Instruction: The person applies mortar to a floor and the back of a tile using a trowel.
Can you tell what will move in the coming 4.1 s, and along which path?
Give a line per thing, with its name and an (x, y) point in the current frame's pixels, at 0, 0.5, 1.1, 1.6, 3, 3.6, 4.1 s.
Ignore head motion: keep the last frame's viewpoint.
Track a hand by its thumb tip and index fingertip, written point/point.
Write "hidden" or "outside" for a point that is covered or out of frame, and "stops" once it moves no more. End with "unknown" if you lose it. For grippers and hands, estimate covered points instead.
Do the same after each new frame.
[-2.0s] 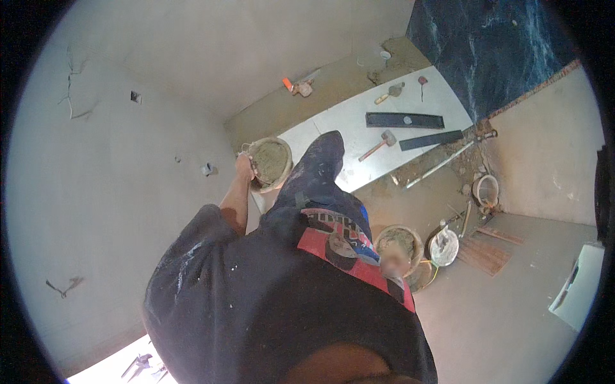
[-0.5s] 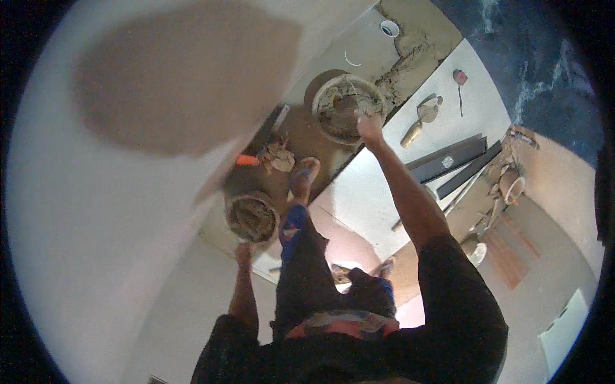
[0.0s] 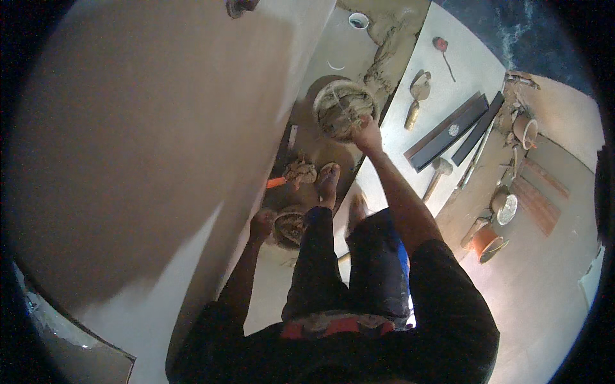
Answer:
wooden-handled trowel: (418, 96) (418, 96) (418, 96) (424, 94) (359, 120) (363, 116) (373, 68)
left hand: (275, 216)/(271, 215) (287, 200)/(284, 195) (304, 143)/(300, 138) (334, 75)/(329, 67) (336, 96)/(331, 93) (328, 87)/(326, 86) (332, 86)/(327, 83)
right hand: (353, 123)/(362, 119) (344, 165)/(344, 162) (376, 105)/(373, 100) (415, 108)/(424, 110) (365, 136)/(366, 133) (381, 138)/(377, 128) (389, 85)/(393, 75)

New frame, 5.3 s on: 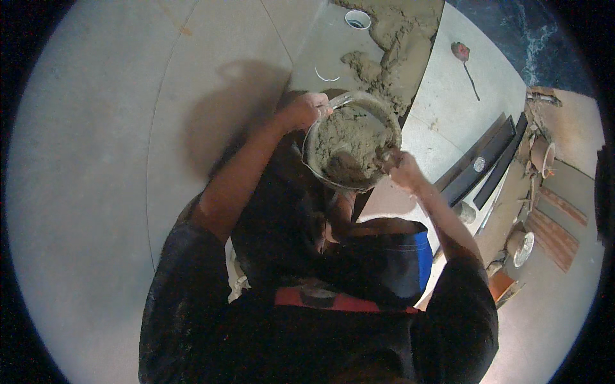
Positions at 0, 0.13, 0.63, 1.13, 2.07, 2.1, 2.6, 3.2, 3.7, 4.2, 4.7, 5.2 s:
mortar bucket with wire handle: (352, 141) (354, 142) (341, 143) (345, 136) (347, 137) (348, 139) (351, 141) (347, 142) (351, 142) (353, 145) (336, 138) (329, 138)
wooden-handled trowel: (373, 137) (369, 159) (375, 138) (374, 60) (392, 75) (397, 75) (370, 155) (362, 156) (373, 157) (363, 168) (355, 160) (358, 80)
left hand: (329, 111)/(324, 112) (334, 114)/(328, 116) (316, 107)/(314, 112) (319, 107)/(314, 108) (318, 107)/(315, 107) (319, 107)/(315, 107) (328, 114)/(322, 112) (328, 112)/(320, 113) (332, 110)/(325, 115) (335, 115)/(327, 119) (305, 114)/(300, 121) (293, 118)/(289, 121)
right hand: (386, 165)/(383, 155) (375, 174)/(372, 171) (397, 172)/(391, 167) (391, 94)/(397, 80) (406, 93)/(408, 93) (412, 97)/(415, 95) (380, 183)/(383, 177) (388, 182)/(387, 167) (392, 179)/(390, 161) (365, 183)/(365, 180) (374, 189)/(370, 183) (374, 103)/(378, 86)

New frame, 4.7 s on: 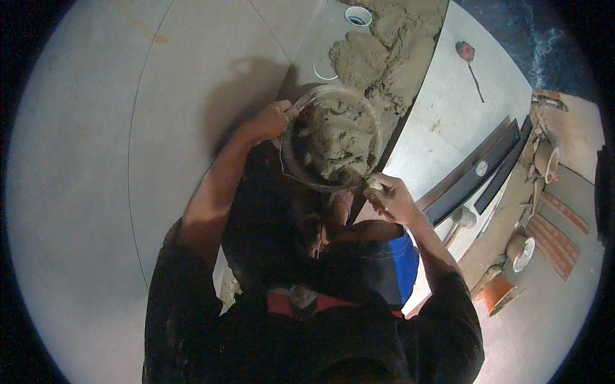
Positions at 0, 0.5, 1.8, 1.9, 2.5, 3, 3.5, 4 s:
wooden-handled trowel: (353, 161) (358, 78) (358, 67) (357, 69) (376, 143) (361, 151) (352, 149) (351, 155)
left hand: (301, 112)/(296, 119) (289, 116)/(285, 119) (291, 111)/(286, 114) (291, 107)/(286, 108) (330, 93)/(323, 93) (326, 92)/(318, 95) (328, 94)/(320, 95) (307, 91)/(301, 94)
right hand: (371, 192)/(368, 185) (375, 101)/(378, 85) (369, 85)/(374, 81) (374, 86)/(379, 83) (387, 170)/(389, 164) (372, 176)/(374, 163) (367, 171)/(367, 163) (371, 184)/(367, 172)

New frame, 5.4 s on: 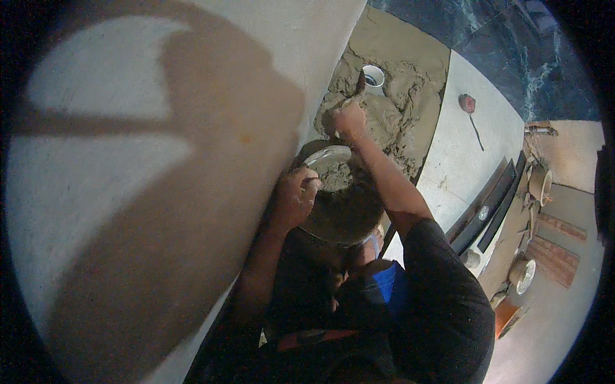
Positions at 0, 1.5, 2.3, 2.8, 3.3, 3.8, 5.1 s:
mortar bucket with wire handle: (339, 197) (342, 196) (337, 196) (348, 199) (356, 206) (342, 202) (342, 200)
wooden-handled trowel: (357, 95) (352, 109) (374, 176) (357, 197) (358, 227) (384, 205) (387, 108)
left hand: (317, 182)/(316, 178) (319, 184)/(310, 174) (307, 172)/(300, 156) (319, 177)/(321, 169) (332, 187)/(332, 177) (307, 179)/(305, 171) (315, 179)/(300, 173)
right hand: (338, 111)/(349, 109) (367, 115)/(362, 123) (411, 207)/(411, 191) (386, 223)/(384, 212) (364, 235)/(364, 237) (414, 227)/(403, 218) (408, 129)/(403, 114)

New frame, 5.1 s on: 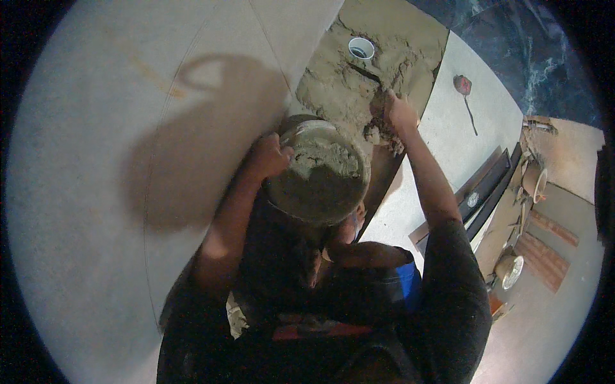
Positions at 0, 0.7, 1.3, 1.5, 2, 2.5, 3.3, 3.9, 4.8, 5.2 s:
mortar bucket with wire handle: (318, 173) (317, 173) (316, 174) (320, 173) (318, 174) (324, 173) (335, 183) (333, 181) (313, 177) (317, 178)
wooden-handled trowel: (373, 82) (377, 76) (385, 90) (396, 95) (362, 93) (360, 98) (370, 165) (343, 206) (352, 30) (362, 21)
left hand: (290, 151)/(275, 144) (292, 152)/(276, 144) (290, 155)/(276, 145) (293, 154)/(279, 143) (294, 152)/(278, 147) (300, 150)/(285, 143) (311, 157)/(304, 155) (303, 161)/(296, 158) (283, 152)/(274, 154) (288, 156)/(276, 157)
right hand: (395, 104)/(389, 89) (393, 99)/(396, 88) (394, 117)/(394, 107) (396, 122)/(394, 114) (362, 110)/(355, 110) (367, 121)/(365, 122) (391, 193)/(392, 183) (354, 217)/(353, 213) (347, 46)/(354, 46) (354, 37)/(360, 32)

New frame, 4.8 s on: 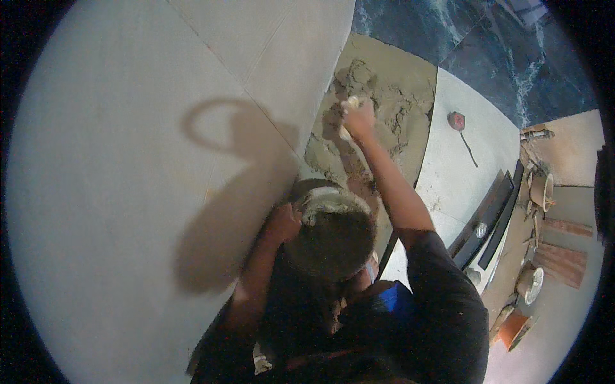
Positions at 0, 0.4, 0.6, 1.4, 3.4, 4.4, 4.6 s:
mortar bucket with wire handle: (330, 233) (333, 234) (332, 235) (333, 236) (332, 234) (338, 235) (343, 235)
wooden-handled trowel: (357, 89) (365, 77) (366, 85) (364, 85) (346, 153) (376, 200) (374, 217)
left hand: (302, 211)/(292, 213) (305, 215)/(294, 216) (305, 216)/(294, 216) (303, 218)/(291, 213) (306, 215)/(294, 211) (308, 210)/(302, 204) (313, 212)/(312, 201)
right hand: (353, 106)/(359, 105) (358, 94)/(364, 88) (372, 93)/(367, 97) (363, 94)/(371, 95) (363, 156)/(362, 165) (404, 232)/(401, 216) (390, 243)/(392, 229)

